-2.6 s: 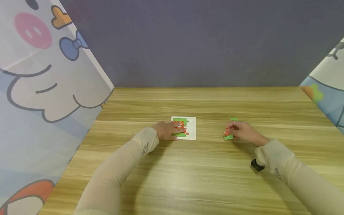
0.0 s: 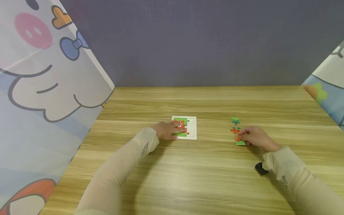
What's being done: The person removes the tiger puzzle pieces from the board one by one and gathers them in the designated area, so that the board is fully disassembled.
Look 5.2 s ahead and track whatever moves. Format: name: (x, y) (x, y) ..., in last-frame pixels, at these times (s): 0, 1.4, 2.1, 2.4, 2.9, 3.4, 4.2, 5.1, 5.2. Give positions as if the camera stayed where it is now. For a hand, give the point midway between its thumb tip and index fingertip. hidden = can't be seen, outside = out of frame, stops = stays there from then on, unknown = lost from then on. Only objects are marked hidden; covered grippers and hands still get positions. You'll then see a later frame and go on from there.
right hand: (241, 139) (220, 127) (203, 123) (194, 122) (187, 122) (189, 126) (189, 126) (184, 122) (184, 122)

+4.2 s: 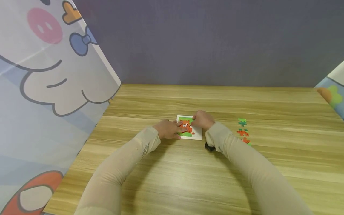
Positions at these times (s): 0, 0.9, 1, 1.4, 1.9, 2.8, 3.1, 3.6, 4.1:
green edge puzzle piece with orange patch: (189, 120) (188, 119) (188, 119) (189, 119) (197, 118) (226, 117) (234, 118) (244, 118) (253, 119)
right hand: (194, 127) (189, 122) (189, 122) (191, 120) (199, 118) (230, 116) (240, 117) (250, 115) (261, 115)

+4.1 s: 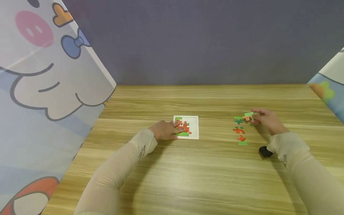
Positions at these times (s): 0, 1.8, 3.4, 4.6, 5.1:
green edge puzzle piece with orange patch: (248, 116) hidden (254, 119) stops

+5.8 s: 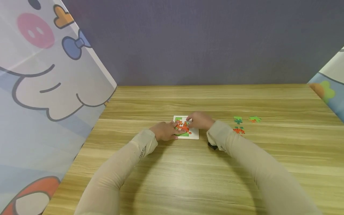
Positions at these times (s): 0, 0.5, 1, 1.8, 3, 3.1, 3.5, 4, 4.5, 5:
orange tiger face puzzle piece: (185, 125) (185, 125) (184, 125) (185, 124) (202, 121) (205, 120) (217, 120) (232, 119) (247, 120) (258, 121)
left hand: (182, 137) (182, 137) (182, 137) (182, 137) (182, 137) (182, 136) (181, 132) stops
right hand: (187, 125) (185, 126) (185, 126) (185, 122) (201, 115) (203, 114) (215, 114) (232, 112) (247, 113) (260, 113)

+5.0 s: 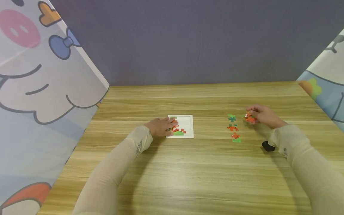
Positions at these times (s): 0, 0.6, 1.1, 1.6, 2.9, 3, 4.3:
orange tiger face puzzle piece: (250, 119) (261, 121) (257, 123) (255, 127) (252, 128) hidden hidden
right hand: (252, 111) (265, 112) (261, 116) (258, 118) (258, 122) unknown

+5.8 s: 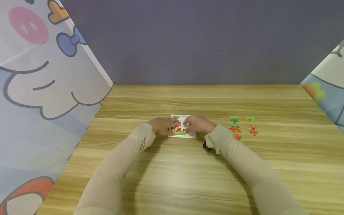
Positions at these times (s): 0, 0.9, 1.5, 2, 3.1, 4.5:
orange and green edge puzzle piece: (182, 132) (182, 132) (182, 132) (183, 131) (204, 128) (243, 130)
right hand: (185, 130) (185, 134) (184, 132) (186, 131) (208, 127) (249, 129)

